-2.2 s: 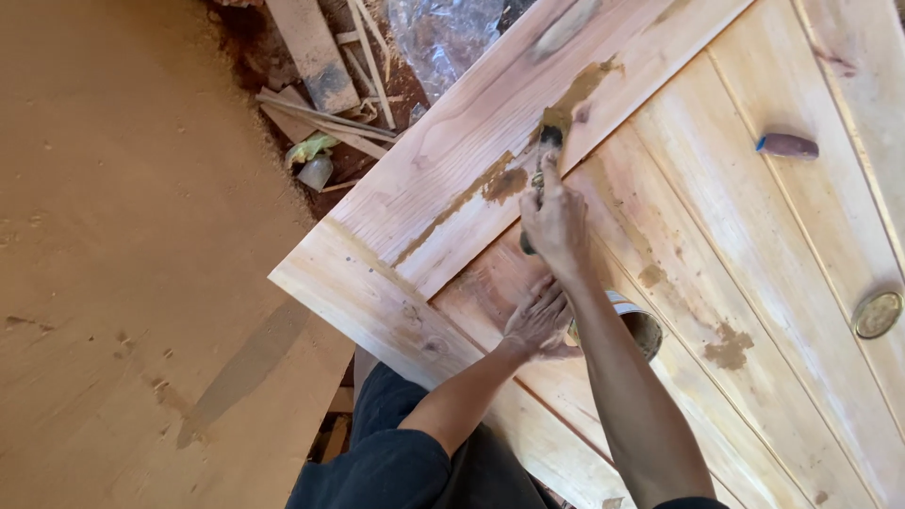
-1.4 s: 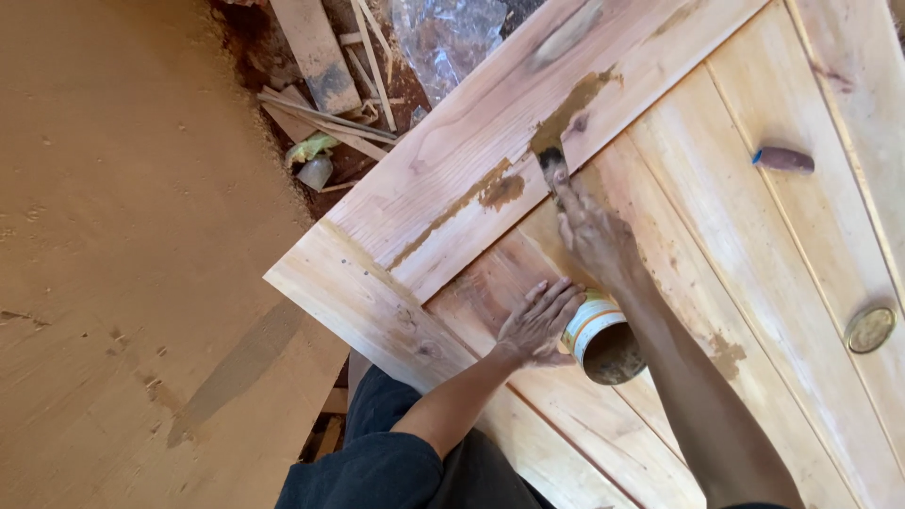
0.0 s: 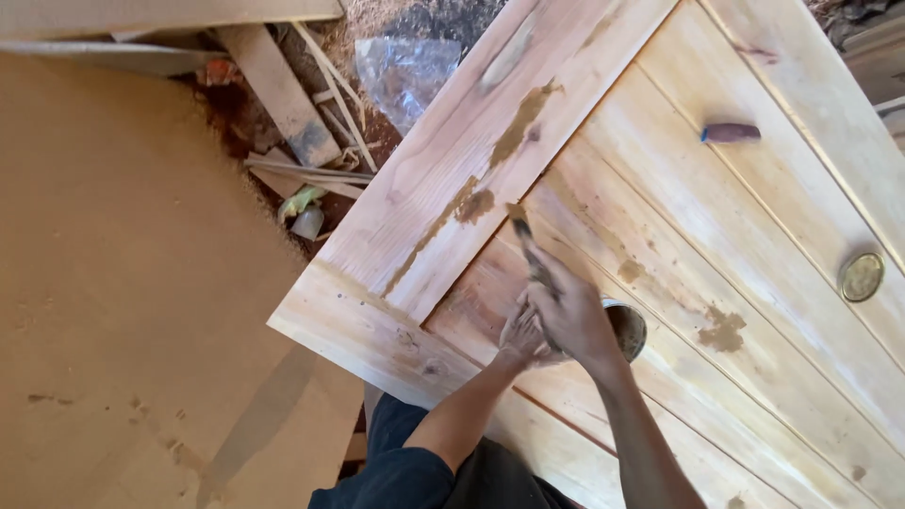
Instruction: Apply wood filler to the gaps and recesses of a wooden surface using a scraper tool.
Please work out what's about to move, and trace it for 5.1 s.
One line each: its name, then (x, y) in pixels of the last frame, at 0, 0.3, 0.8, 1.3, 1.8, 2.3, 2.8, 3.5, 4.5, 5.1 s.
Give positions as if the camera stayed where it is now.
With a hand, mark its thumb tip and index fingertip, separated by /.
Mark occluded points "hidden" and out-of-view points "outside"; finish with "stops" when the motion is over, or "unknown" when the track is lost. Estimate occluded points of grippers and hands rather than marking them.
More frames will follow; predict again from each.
metal putty scraper with dark handle: (534, 259) (613, 398) (663, 505) outside outside outside outside outside outside outside
open can of wood filler: (619, 329) (619, 329) (635, 365) (615, 401) outside (665, 505) (683, 508) (673, 498) (680, 503) (679, 503)
left hand: (559, 334)/(546, 310) (576, 359)/(571, 292) (633, 410)/(637, 326) (614, 423)/(620, 365) outside/(675, 484) outside/(687, 487) outside/(709, 495) outside/(706, 481) outside/(714, 490) outside/(712, 489)
right hand: (535, 293)/(527, 243) (620, 417)/(608, 380) outside/(658, 492) outside outside outside outside outside outside outside

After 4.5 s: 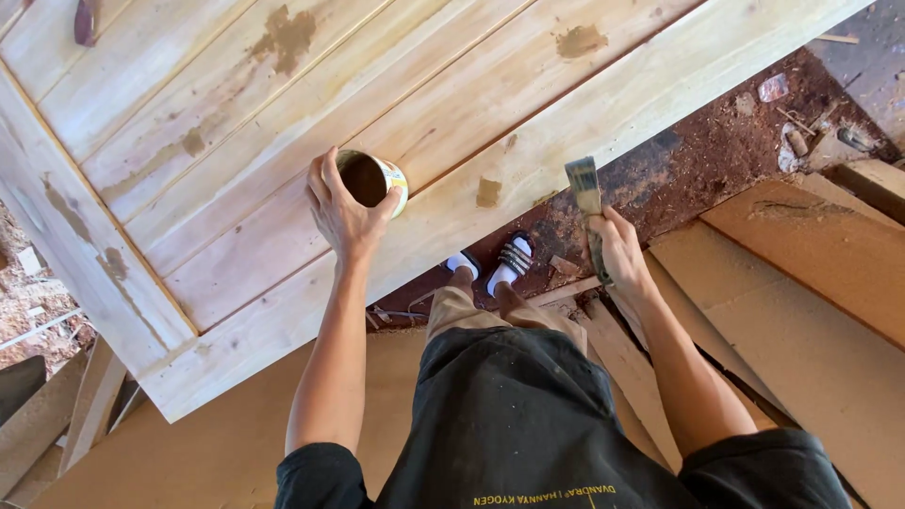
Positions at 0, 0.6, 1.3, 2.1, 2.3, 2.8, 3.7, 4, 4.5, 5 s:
metal putty scraper with dark handle: (593, 216) (584, 213) (639, 215) (623, 163) (611, 171) (548, 213) (425, 264) (429, 262) stops
open can of wood filler: (371, 184) (370, 185) (369, 187) (394, 248) (391, 248) (389, 249) (388, 240) (388, 237) (409, 226) (400, 235)
left hand: (397, 193)/(337, 148) (396, 196)/(337, 150) (393, 206)/(335, 151) (433, 266)/(347, 230) (433, 272)/(340, 240) (423, 277)/(353, 227) (408, 278)/(364, 208) (406, 270)/(363, 204) (417, 267)/(394, 190) (414, 273)/(388, 194)
right hand: (594, 217)/(580, 226) (585, 209)/(583, 241) (649, 216)/(654, 233) (620, 159)/(626, 151) (607, 169)/(611, 163) (543, 209)/(556, 205) (429, 288)/(439, 265) (424, 280)/(439, 259) (434, 295)/(443, 262) (444, 285)/(448, 253)

